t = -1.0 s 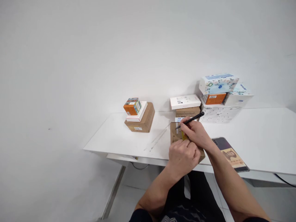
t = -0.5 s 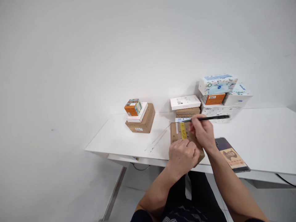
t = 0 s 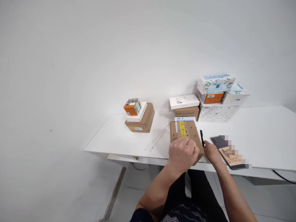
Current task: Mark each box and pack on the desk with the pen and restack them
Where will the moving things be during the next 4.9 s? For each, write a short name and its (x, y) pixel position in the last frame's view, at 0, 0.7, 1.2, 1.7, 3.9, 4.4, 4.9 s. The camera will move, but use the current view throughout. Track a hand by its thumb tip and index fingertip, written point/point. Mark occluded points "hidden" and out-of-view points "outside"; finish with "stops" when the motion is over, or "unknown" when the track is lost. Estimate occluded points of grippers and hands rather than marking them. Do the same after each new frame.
smartphone: (228, 152) (224, 148) (235, 154) (183, 161) (238, 141) (229, 149) (230, 151)
dotted brown cardboard box with yellow tape: (185, 139) (186, 138) (186, 139) hidden (182, 136) (166, 140) (165, 131)
left hand: (191, 144)/(191, 151) (192, 144)/(191, 152) (192, 144)/(191, 151) (185, 164)/(182, 172) (202, 151)/(191, 136) (148, 147)/(144, 138) unknown
right hand: (200, 144)/(201, 144) (219, 149)/(226, 145) (248, 148)/(228, 140) (202, 140)/(174, 146) (233, 142)/(239, 138) (220, 146)/(228, 143) (199, 145)/(200, 143)

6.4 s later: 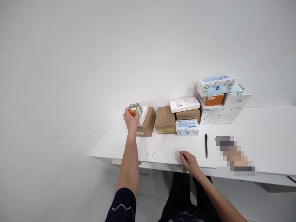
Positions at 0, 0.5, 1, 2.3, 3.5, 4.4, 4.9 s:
small orange printed box: (135, 111) (175, 146) (184, 150) (177, 147) (178, 150) stops
left hand: (138, 112)/(126, 108) (176, 154)/(168, 144) (188, 161)/(178, 148) (173, 152)/(170, 150) (182, 154)/(177, 146) (184, 158)/(173, 148) (184, 158)/(172, 147)
right hand: (181, 155)/(178, 154) (190, 151)/(188, 149) (192, 152)/(191, 151) (199, 145)/(199, 148) (202, 145)/(203, 148) stops

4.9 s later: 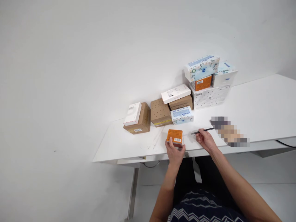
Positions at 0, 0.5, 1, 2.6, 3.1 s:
black pen: (203, 131) (204, 130) (206, 124) (188, 126) hidden
small orange printed box: (175, 138) (177, 137) (182, 138) (183, 136) (185, 136)
left hand: (183, 145)/(170, 136) (183, 141)/(172, 132) (191, 144)/(178, 134) (188, 145)/(181, 139) (188, 145)/(181, 138)
right hand: (198, 129)/(200, 132) (199, 129)/(198, 131) (195, 124)/(197, 124) (183, 129)/(184, 131) unknown

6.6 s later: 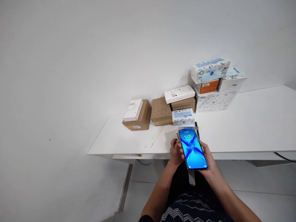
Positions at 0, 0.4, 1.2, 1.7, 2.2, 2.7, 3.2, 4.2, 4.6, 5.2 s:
black pen: (197, 129) (197, 129) (198, 131) (198, 133) (197, 132) (198, 133) (199, 131) (205, 129) (210, 126) (213, 128)
smartphone: (193, 149) (224, 140) (228, 137) stops
small orange printed box: (182, 131) (185, 139) (182, 137) (153, 120) (157, 103) stops
flat white box: (133, 110) (133, 110) (133, 110) (133, 110) (133, 108) (130, 114) (181, 143) (184, 139) (184, 139) (187, 156)
left hand: (183, 147)/(181, 142) (187, 148)/(180, 140) (190, 147)/(184, 132) (156, 126)/(149, 116) (145, 108)/(134, 104) (134, 122)/(126, 119) (176, 161)/(172, 147) (173, 156)/(170, 139) (174, 156)/(172, 141) (169, 138)/(169, 142)
right hand: (196, 142)/(184, 140) (221, 135)/(222, 131) (195, 134)/(198, 129) (197, 137)/(197, 134) (197, 137)/(197, 134) (198, 137)/(197, 134) (199, 137)/(199, 131) (205, 132)/(206, 128) (209, 132)/(207, 130) (209, 133)/(211, 133)

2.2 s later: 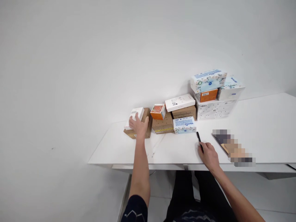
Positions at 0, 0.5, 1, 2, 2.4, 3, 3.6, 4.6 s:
black pen: (200, 142) (200, 142) (202, 140) (207, 138) (213, 136) (216, 138) (231, 168) (198, 146)
flat white box: (136, 117) (133, 123) (184, 153) (187, 149) (187, 149) (190, 167) (193, 166) (185, 149)
left hand: (147, 117)/(137, 113) (135, 131)/(128, 128) (179, 173)/(175, 157) (176, 167)/(172, 148) (177, 167)/(175, 150) (171, 147)/(171, 152) (172, 145)/(173, 149) (172, 149)/(172, 144)
right hand: (200, 146)/(199, 143) (201, 147)/(200, 143) (202, 146)/(202, 140) (208, 141)/(208, 137) (212, 141)/(210, 139) (212, 142)/(215, 143) (222, 167)/(222, 170) (200, 149)/(196, 146)

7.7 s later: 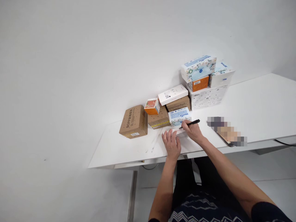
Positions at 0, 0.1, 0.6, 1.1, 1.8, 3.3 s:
black pen: (190, 124) (190, 124) (202, 122) (200, 129) (199, 132) (199, 132)
smartphone: (226, 132) (226, 132) (226, 132) (226, 132) (223, 131) (184, 151)
flat white box: (181, 132) (181, 132) (181, 131) (182, 131) (183, 132) (191, 130)
right hand: (183, 122)/(185, 129) (183, 122)/(185, 129) (196, 119)/(193, 126) (198, 130)/(200, 128) (216, 133)/(224, 126) (188, 140)/(178, 142)

